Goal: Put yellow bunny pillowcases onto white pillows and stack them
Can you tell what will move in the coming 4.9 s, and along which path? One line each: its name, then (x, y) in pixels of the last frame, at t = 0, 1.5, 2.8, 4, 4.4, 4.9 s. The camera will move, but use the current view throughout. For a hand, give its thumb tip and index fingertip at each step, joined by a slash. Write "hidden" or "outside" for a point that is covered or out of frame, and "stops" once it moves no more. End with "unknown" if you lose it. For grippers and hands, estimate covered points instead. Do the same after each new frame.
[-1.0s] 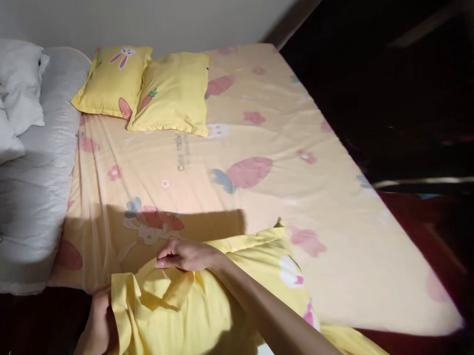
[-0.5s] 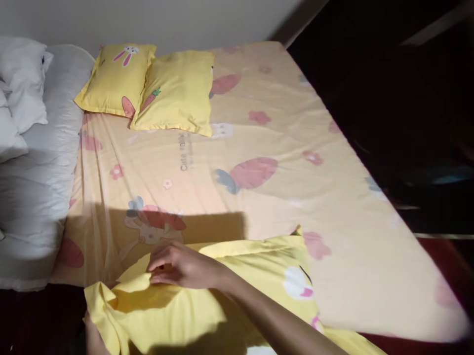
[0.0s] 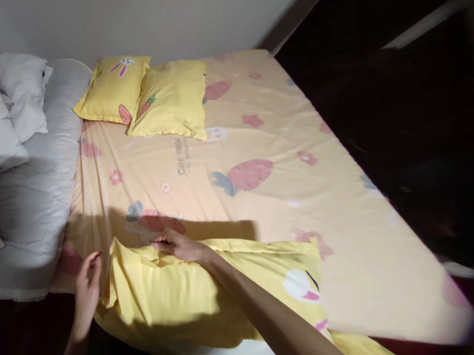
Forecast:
pillow in yellow bunny pillowcase: (211, 301) (178, 264) (174, 265) (175, 253) (168, 274) (170, 276)
left hand: (97, 260)/(97, 258) (98, 233)/(93, 233) (110, 256)/(124, 247) (145, 283)/(141, 292) (143, 268)/(143, 273) (144, 268)/(140, 272)
right hand: (149, 245)/(167, 252) (198, 218)/(197, 210) (238, 249)/(233, 244) (256, 283)/(241, 273) (231, 272)/(221, 273) (225, 269)/(221, 270)

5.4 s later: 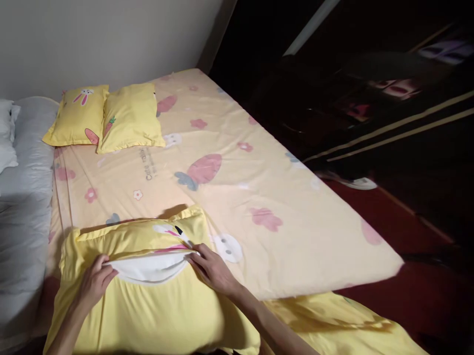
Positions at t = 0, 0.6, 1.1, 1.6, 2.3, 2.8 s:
pillow in yellow bunny pillowcase: (148, 284) (128, 250) (126, 248) (127, 248) (128, 248) (128, 243)
left hand: (113, 268)/(112, 274) (113, 247)/(112, 253) (129, 219)/(133, 216) (132, 243)/(139, 240) (123, 259)/(122, 238) (115, 261)/(105, 237)
right hand: (190, 258)/(187, 261) (177, 235)/(173, 235) (130, 256)/(130, 233) (125, 243)/(124, 234) (153, 241)/(151, 220) (158, 240)/(155, 224)

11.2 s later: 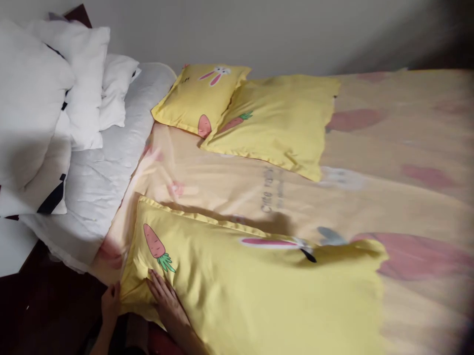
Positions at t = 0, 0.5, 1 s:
pillow in yellow bunny pillowcase: (252, 291) (248, 302) (254, 302)
left hand: (118, 280)/(124, 290) (144, 287)/(143, 285) (151, 285)/(146, 275)
right hand: (158, 303)/(142, 280) (153, 304)/(140, 285) (175, 297)/(171, 275)

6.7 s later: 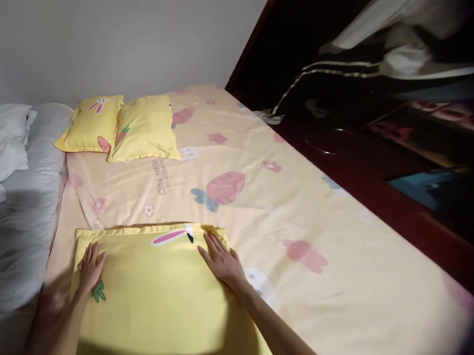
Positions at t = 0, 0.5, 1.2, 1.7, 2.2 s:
pillow in yellow bunny pillowcase: (159, 301) (166, 299) (167, 296) (170, 296) (167, 292)
right hand: (199, 245)/(202, 233) (264, 324)/(257, 312) (263, 307)/(271, 316) (165, 283)/(166, 261) (193, 285)/(195, 263)

